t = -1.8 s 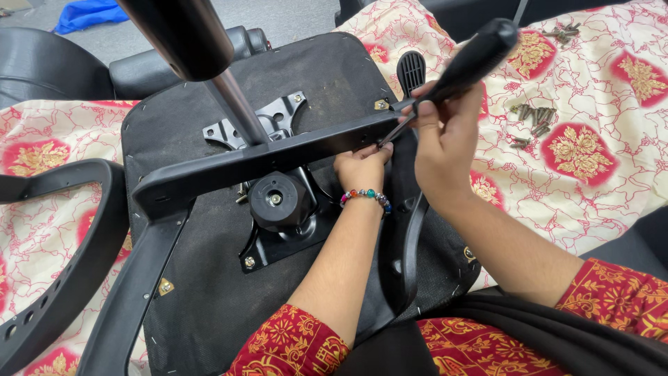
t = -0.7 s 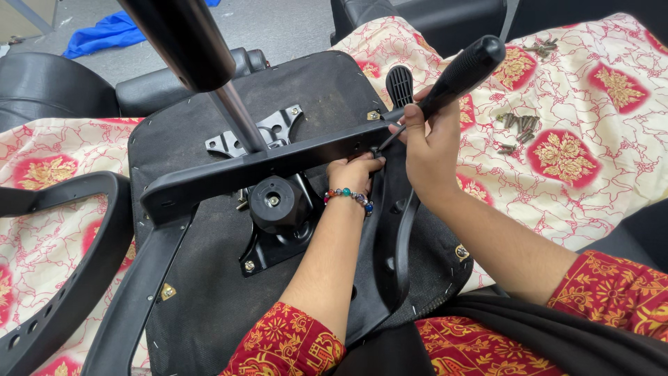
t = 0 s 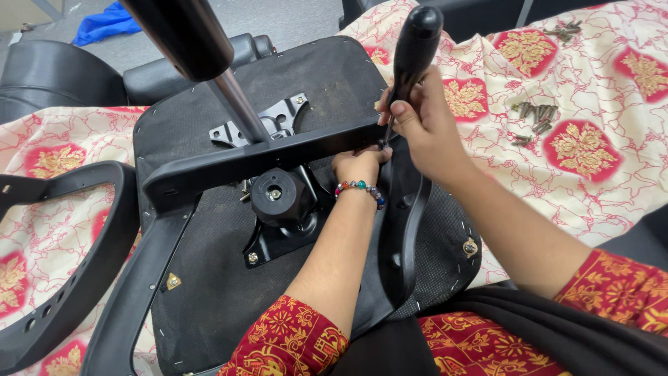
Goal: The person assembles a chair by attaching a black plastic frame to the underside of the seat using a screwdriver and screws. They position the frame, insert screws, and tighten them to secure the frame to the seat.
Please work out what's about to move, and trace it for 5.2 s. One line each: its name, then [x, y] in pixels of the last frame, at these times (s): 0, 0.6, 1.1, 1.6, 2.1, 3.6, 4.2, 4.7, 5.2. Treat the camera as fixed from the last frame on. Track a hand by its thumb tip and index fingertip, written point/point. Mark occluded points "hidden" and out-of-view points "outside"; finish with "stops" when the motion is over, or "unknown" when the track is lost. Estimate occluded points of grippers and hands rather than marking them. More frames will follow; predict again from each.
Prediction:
black-handled screwdriver: [405, 81] [457, 83] [443, 82] [444, 77] [445, 80] [452, 86] [461, 79] [465, 82] [448, 84]
right hand: [395, 104]/[391, 82] [430, 91]/[426, 96] [411, 103]/[419, 81] [425, 97]/[420, 91] [415, 95]/[414, 95] [425, 110]/[429, 67] [434, 84]/[452, 70] [440, 86]/[442, 85] [428, 99]/[430, 77]

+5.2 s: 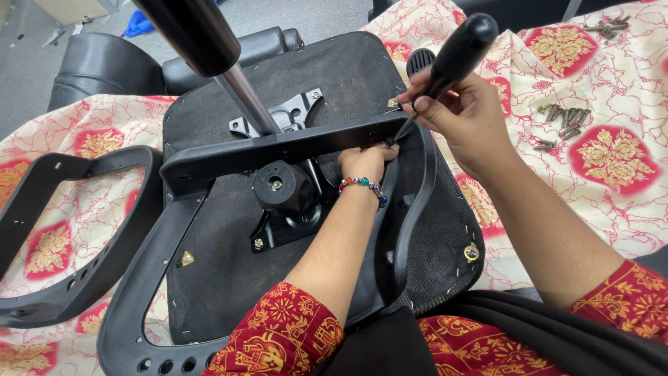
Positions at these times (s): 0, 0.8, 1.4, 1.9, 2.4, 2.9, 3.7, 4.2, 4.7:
black-handled screwdriver: [439, 82] [426, 64] [421, 63] [412, 64] [414, 65] [421, 61] [412, 61] [403, 64] [444, 69]
right hand: [418, 98]/[422, 76] [438, 68]/[416, 71] [424, 72]/[407, 64] [416, 74]/[398, 75] [421, 70]/[399, 76] [419, 69]/[402, 71] [428, 61]/[404, 78] [402, 76]/[395, 70] [420, 75]/[425, 61]

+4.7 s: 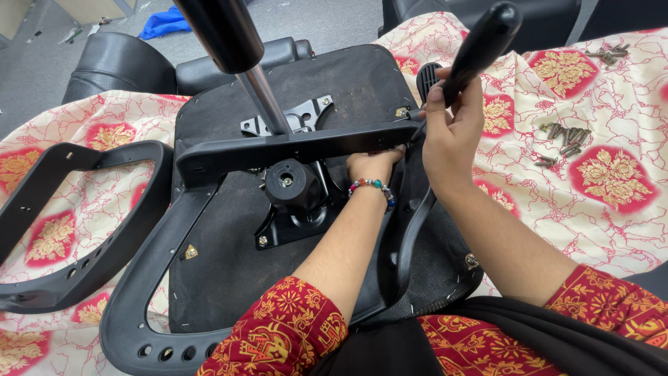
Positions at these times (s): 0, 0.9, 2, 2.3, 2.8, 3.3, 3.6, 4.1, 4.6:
left hand: [404, 150]/[391, 148] [400, 148]/[381, 147] [399, 147]/[382, 148] [397, 145]/[381, 146] [402, 144]/[383, 144] [397, 147]/[379, 149] stops
right hand: [433, 87]/[438, 75] [423, 99]/[439, 82] [423, 101]/[435, 88] [431, 98]/[443, 83] [424, 103]/[445, 86] [419, 103]/[438, 86] [429, 97]/[437, 84] [429, 97]/[436, 78] [424, 101]/[433, 84]

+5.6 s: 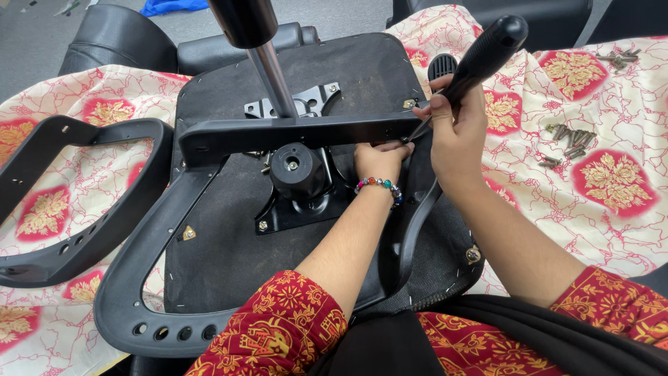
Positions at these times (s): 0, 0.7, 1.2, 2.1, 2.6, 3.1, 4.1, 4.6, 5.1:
black-handled screwdriver: [458, 87] [461, 83] [491, 94] [515, 109] [533, 102] [487, 104] [462, 118] [464, 117] [475, 117]
black plastic armrest frame: [301, 132] [299, 132] [299, 132] [301, 128] [308, 134] [305, 144] [324, 150] stops
left hand: [411, 147]/[385, 136] [413, 145]/[386, 138] [411, 142]/[389, 138] [414, 148]/[388, 132] [412, 154]/[400, 159] [373, 158]/[378, 147] [290, 165]/[294, 151] [280, 166]/[276, 144] [277, 180]/[266, 152]
right hand: [435, 93]/[438, 82] [462, 88]/[436, 81] [470, 92]/[476, 86] [497, 108]/[500, 99] [524, 100]/[521, 91] [475, 103]/[469, 96] [448, 120]/[444, 112] [449, 119]/[446, 111] [455, 116]/[453, 112]

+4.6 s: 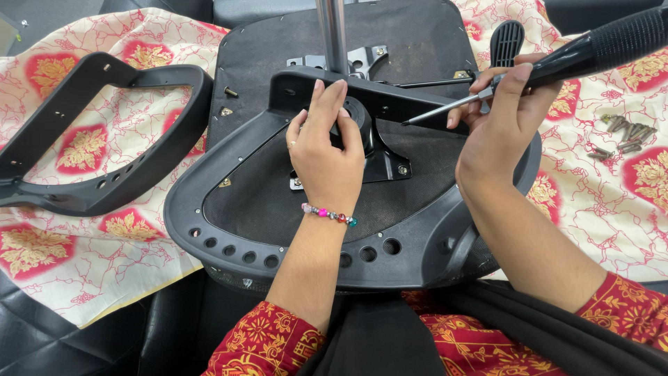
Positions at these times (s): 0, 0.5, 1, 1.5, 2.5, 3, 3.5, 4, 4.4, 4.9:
black-handled screwdriver: [541, 72] [553, 73] [570, 79] [605, 123] [566, 89] [577, 85] [573, 85] [565, 90] [573, 88] [529, 104]
black plastic armrest frame: [382, 101] [382, 101] [382, 101] [391, 100] [357, 90] [371, 86] stops
left hand: [342, 109]/[342, 84] [335, 124]/[330, 93] [422, 140]/[434, 115] [491, 160]/[472, 151] [462, 138]/[451, 133] [469, 139]/[472, 123] [476, 138]/[481, 122] [473, 141]/[472, 137] [474, 141]/[475, 130] [471, 141]/[465, 134]
right hand: [525, 72]/[519, 67] [532, 70]/[527, 68] [535, 72]/[556, 65] [568, 115]/[584, 111] [529, 83]/[542, 81] [550, 83]/[571, 71] [546, 81]/[567, 69] [538, 92]/[558, 73] [544, 89]/[564, 74] [500, 109]/[536, 82]

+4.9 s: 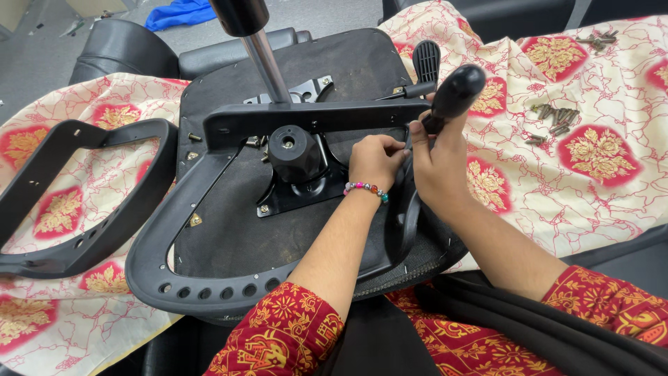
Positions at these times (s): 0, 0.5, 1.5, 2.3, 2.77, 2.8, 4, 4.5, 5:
black-handled screwdriver: [439, 114] [429, 116] [441, 115] [443, 111] [445, 108] [446, 107] [464, 103] [441, 110] [433, 117]
left hand: [408, 152]/[404, 146] [402, 167]/[407, 159] [399, 180]/[410, 152] [407, 173]/[398, 176] [404, 164]/[394, 160] [404, 164]/[393, 160] [393, 175]/[397, 159] [390, 180]/[398, 157] [390, 180]/[396, 163]
right hand: [417, 121]/[441, 94] [411, 122]/[429, 103] [419, 123]/[434, 103] [424, 125]/[441, 92] [419, 123]/[442, 105] [419, 122]/[443, 105] [439, 112]/[485, 95] [423, 120]/[452, 96] [412, 130]/[433, 112]

